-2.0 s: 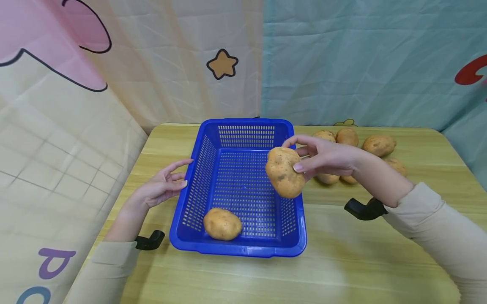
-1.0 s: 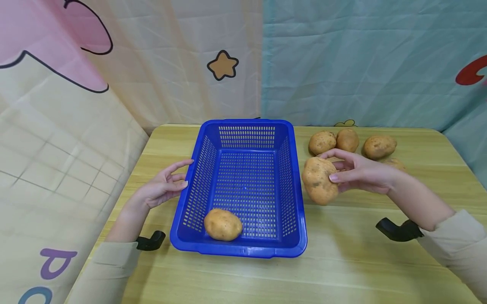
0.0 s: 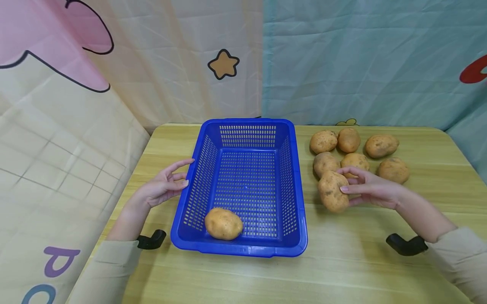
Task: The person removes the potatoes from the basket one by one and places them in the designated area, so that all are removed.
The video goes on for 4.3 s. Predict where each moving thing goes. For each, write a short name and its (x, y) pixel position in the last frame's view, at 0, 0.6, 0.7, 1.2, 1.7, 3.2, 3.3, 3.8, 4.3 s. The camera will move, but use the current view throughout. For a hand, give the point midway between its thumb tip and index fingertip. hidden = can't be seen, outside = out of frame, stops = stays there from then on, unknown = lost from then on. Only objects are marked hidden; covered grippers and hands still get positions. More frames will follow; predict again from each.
large potato with dark spots: (334, 192) (335, 198) (335, 199) (335, 202) (334, 202) (333, 195) stops
right hand: (338, 183) (339, 191) (339, 191) (341, 194) (340, 194) (347, 174) (344, 172) (321, 162) (292, 155)

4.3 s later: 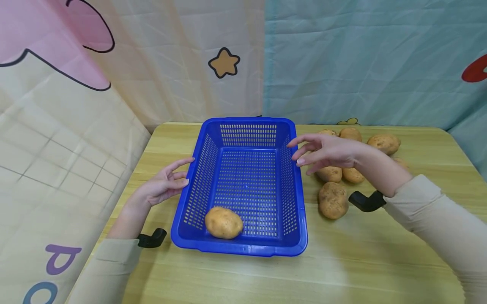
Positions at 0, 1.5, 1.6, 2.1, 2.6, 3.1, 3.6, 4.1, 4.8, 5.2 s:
smooth oval yellow potato: (224, 222) (224, 222) (224, 222) (224, 222) (223, 223) (223, 222) (221, 222) (218, 222) (218, 214) (223, 210)
right hand: (293, 155) (215, 191) (213, 194) (213, 208) (209, 216) (211, 221) (210, 221) (207, 219) (208, 210) (214, 205)

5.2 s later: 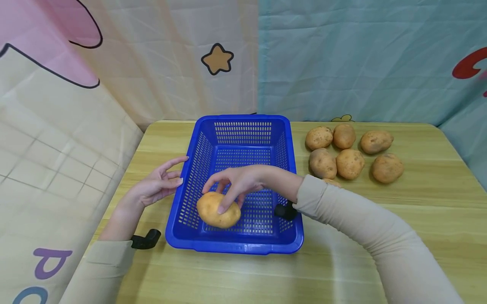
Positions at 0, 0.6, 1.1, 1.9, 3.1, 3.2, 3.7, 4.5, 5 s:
smooth oval yellow potato: (218, 209) (226, 201) (233, 195) (260, 185) (315, 183) (319, 183) (339, 186) (362, 191) (364, 197)
right hand: (209, 205) (217, 195) (226, 188) (254, 179) (315, 174) (319, 175) (342, 176) (366, 182) (368, 188)

